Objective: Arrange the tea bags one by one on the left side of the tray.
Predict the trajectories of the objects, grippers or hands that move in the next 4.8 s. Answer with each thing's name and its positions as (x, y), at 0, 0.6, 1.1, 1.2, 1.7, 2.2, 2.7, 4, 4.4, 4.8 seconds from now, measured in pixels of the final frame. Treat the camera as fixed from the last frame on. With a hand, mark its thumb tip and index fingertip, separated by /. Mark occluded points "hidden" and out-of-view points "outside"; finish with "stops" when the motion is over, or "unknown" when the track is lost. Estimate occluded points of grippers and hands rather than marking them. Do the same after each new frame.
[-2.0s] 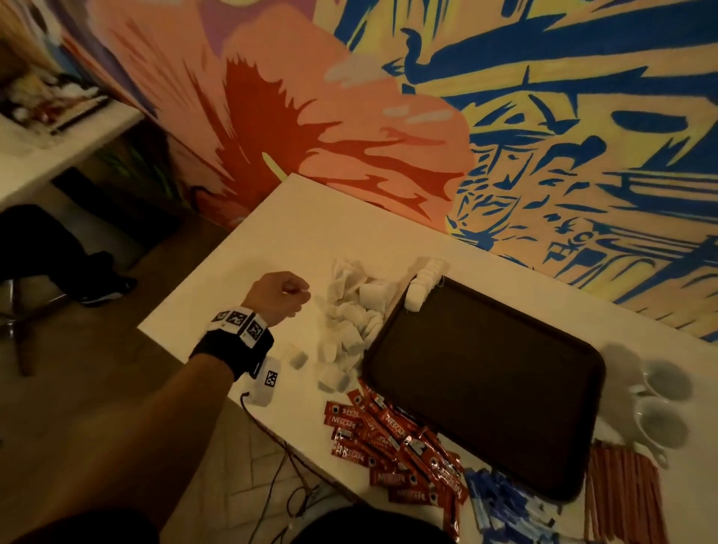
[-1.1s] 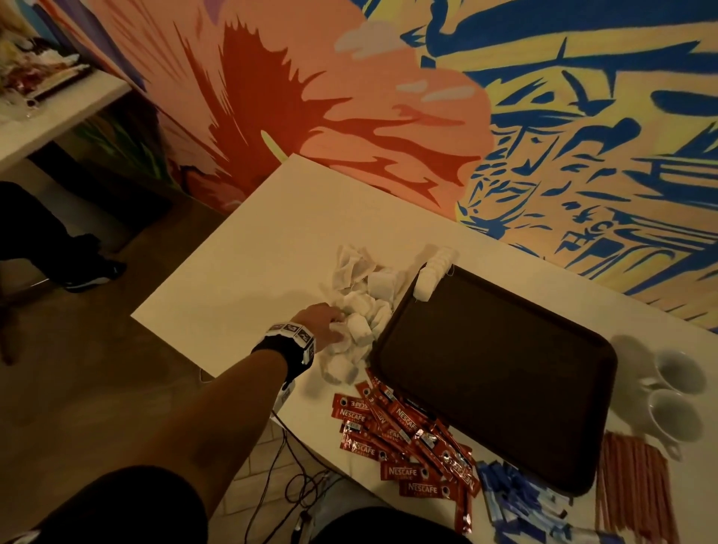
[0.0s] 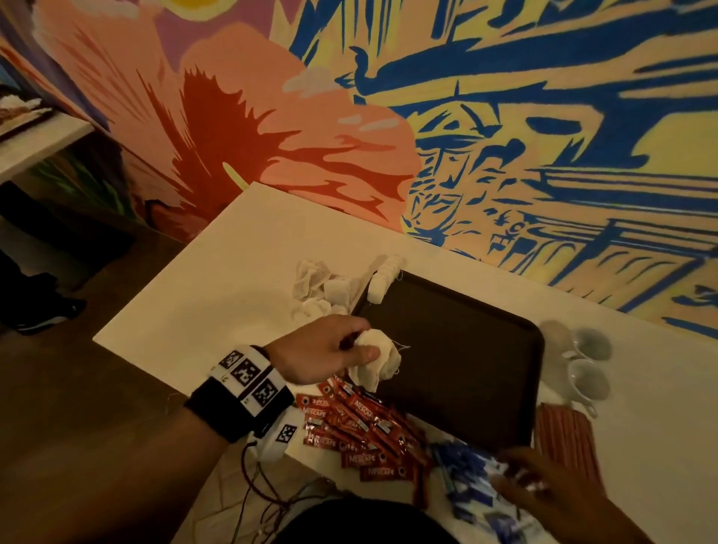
bunch of white tea bags: hidden (504, 433) (526, 417) (527, 410) (526, 405) (514, 390) (497, 360) (496, 366) (492, 375) (469, 353)
white tea bag: hidden hidden hidden hidden hidden hidden (445, 314) (456, 333) (450, 339) (426, 322)

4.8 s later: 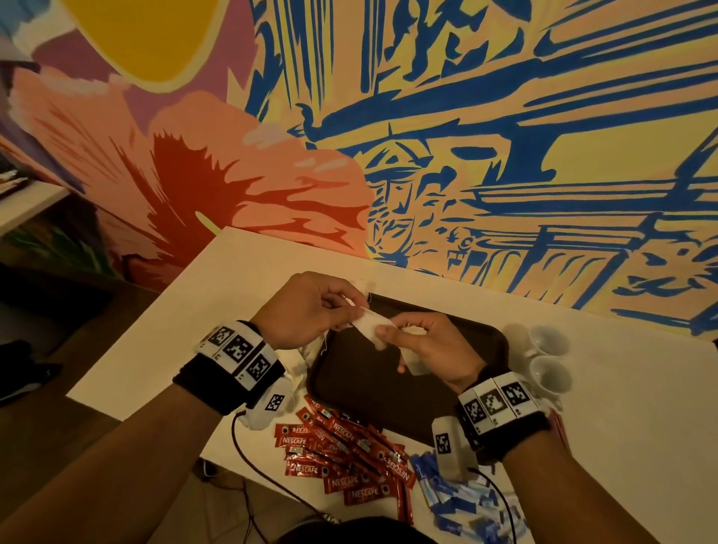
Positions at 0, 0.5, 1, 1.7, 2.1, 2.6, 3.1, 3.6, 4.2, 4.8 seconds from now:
bunch of white tea bags: (414, 351) (409, 342) (394, 343) (389, 339) (395, 336) (398, 335) (405, 340) (445, 328) (431, 307) (433, 320)
white tea bag: (374, 328) (349, 289) (339, 324) (348, 321) (348, 320) hidden hidden hidden (345, 320) (345, 320)
white tea bag: hidden hidden hidden hidden hidden hidden hidden (416, 321) (391, 310) (343, 288)
left hand: (361, 311)/(364, 307) (339, 273)/(343, 274) (332, 312)/(342, 315) (343, 319)/(342, 313) (340, 320)/(343, 313) (358, 304)/(358, 303) (395, 316)/(398, 318) (407, 311)/(411, 306) (384, 293)/(386, 292) (340, 275)/(342, 277)
right hand: (380, 327)/(376, 334) (404, 297)/(398, 332) (384, 335)/(382, 331) (385, 325)/(373, 329) (390, 319)/(378, 326) (394, 321)/(380, 324) (387, 334)/(390, 338) (417, 328)/(418, 324) (408, 297)/(404, 316) (419, 291)/(418, 319)

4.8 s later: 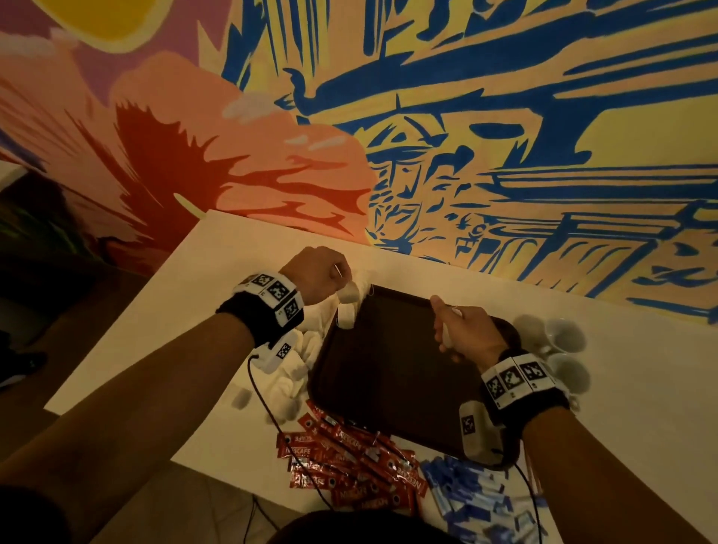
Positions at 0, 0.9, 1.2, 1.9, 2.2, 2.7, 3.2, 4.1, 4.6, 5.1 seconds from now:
bunch of white tea bags: (450, 329) (419, 337) (409, 333) (403, 336) (411, 331) (477, 398) (531, 406) (500, 401) (439, 358) (409, 334)
white tea bag: (348, 293) (343, 325) (343, 326) (343, 326) (343, 326) (343, 326) (343, 326) (343, 326) (343, 326) hidden
white tea bag: hidden hidden hidden hidden hidden (442, 366) (487, 380) (449, 411) (306, 269) (335, 331)
left hand: (343, 278)/(346, 280) (333, 309)/(344, 305) (330, 305)/(341, 304) (351, 333)/(353, 328) (376, 307)/(381, 308) (434, 355)/(433, 356) (467, 392)/(460, 384) (450, 412)/(440, 407) (317, 270)/(311, 270) (340, 331)/(337, 330)
right hand: (433, 295)/(433, 327) (406, 335)/(408, 333) (397, 330)/(398, 330) (400, 325)/(382, 331) (408, 312)/(388, 322) (450, 350)/(428, 376) (485, 378)/(492, 385) (460, 388)/(451, 388) (430, 348)/(416, 335) (407, 317)/(391, 318)

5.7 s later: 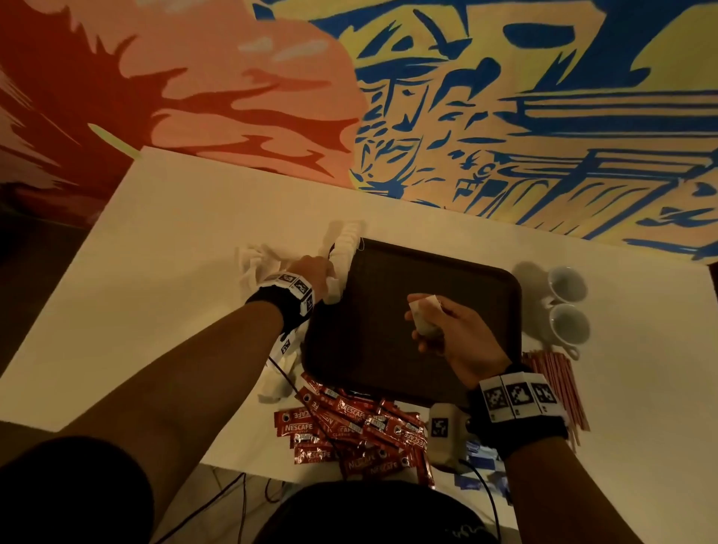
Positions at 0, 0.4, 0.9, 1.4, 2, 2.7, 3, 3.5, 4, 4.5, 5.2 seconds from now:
bunch of white tea bags: (426, 316) (426, 320) (420, 329) (444, 368) (517, 385) (572, 391) (559, 377) (537, 377) (462, 354) (445, 316) (427, 331)
white tea bag: hidden hidden hidden hidden (485, 396) (516, 393) (515, 387) (490, 382) (429, 360) (372, 300) (325, 312)
left hand: (322, 283)/(334, 276) (321, 277)/(335, 261) (367, 297)/(371, 287) (427, 358)/(425, 345) (486, 396)/(482, 372) (511, 388)/(508, 377) (512, 382)/(501, 373) (483, 379)/(481, 356) (432, 351)/(431, 344) (366, 284)/(361, 280) (321, 307)/(324, 303)
right hand: (424, 301)/(410, 300) (424, 305)/(409, 303) (417, 320)/(402, 314) (427, 358)/(421, 355) (490, 393)/(475, 379) (546, 363)/(515, 362) (514, 394)/(517, 395) (496, 395)/(485, 397) (423, 370)/(411, 371) (414, 317)/(409, 301) (420, 318)/(403, 319)

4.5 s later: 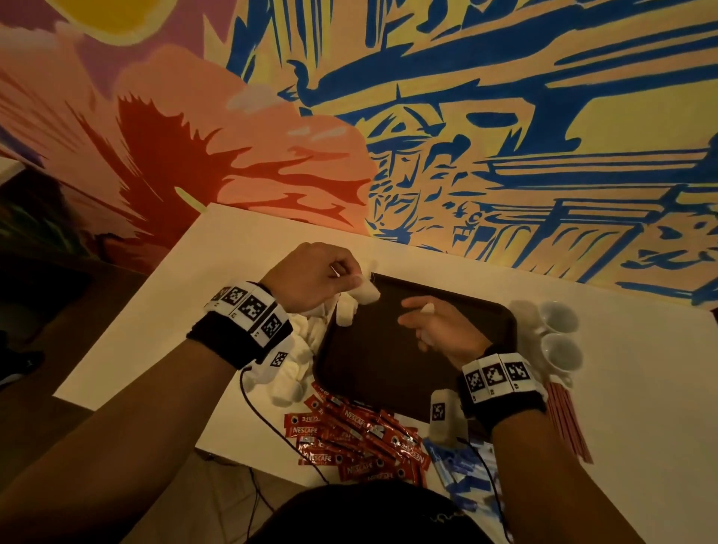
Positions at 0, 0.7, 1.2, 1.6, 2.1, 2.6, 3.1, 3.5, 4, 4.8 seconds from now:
bunch of white tea bags: (426, 316) (415, 334) (410, 330) (407, 331) (403, 326) hidden hidden hidden hidden hidden
white tea bag: (363, 292) (336, 328) (342, 321) (344, 321) hidden hidden hidden hidden hidden (344, 320)
white tea bag: hidden hidden hidden hidden hidden (396, 309) (447, 339) (479, 381) (469, 383) (326, 290)
white tea bag: hidden hidden hidden hidden hidden hidden hidden hidden (492, 347) (452, 317)
left hand: (359, 278)/(356, 277) (333, 323)/(336, 321) (336, 304)/(344, 298) (341, 313)/(341, 306) (346, 331)/(344, 317) (396, 322)/(394, 309) (437, 348)/(427, 347) (461, 360)/(443, 373) (464, 373)/(452, 375) (334, 296)/(324, 306)
right hand: (400, 315)/(398, 304) (409, 322)/(396, 325) (405, 321)/(392, 326) (401, 323)/(389, 328) (393, 318)/(390, 316) (401, 309)/(392, 319) (447, 330)/(440, 330) (472, 343)/(460, 338) (456, 340)/(450, 341) (443, 307)/(425, 304)

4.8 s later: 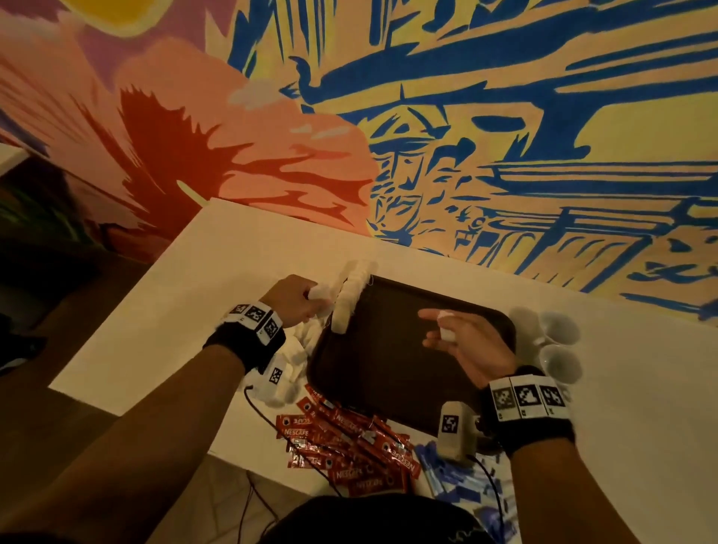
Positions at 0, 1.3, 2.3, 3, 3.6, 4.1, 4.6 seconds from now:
white tea bag: (321, 295) (337, 331) hidden hidden (337, 330) stops
white tea bag: (448, 328) (396, 314) (405, 333) (403, 362) hidden hidden (335, 338)
left hand: (329, 301)/(319, 309) (336, 309)/(341, 297) (414, 321)/(404, 299) (400, 340)/(401, 340) unknown
right hand: (439, 317)/(421, 313) (399, 325)/(392, 315) (404, 341)/(396, 346) (405, 365)/(398, 367) unknown

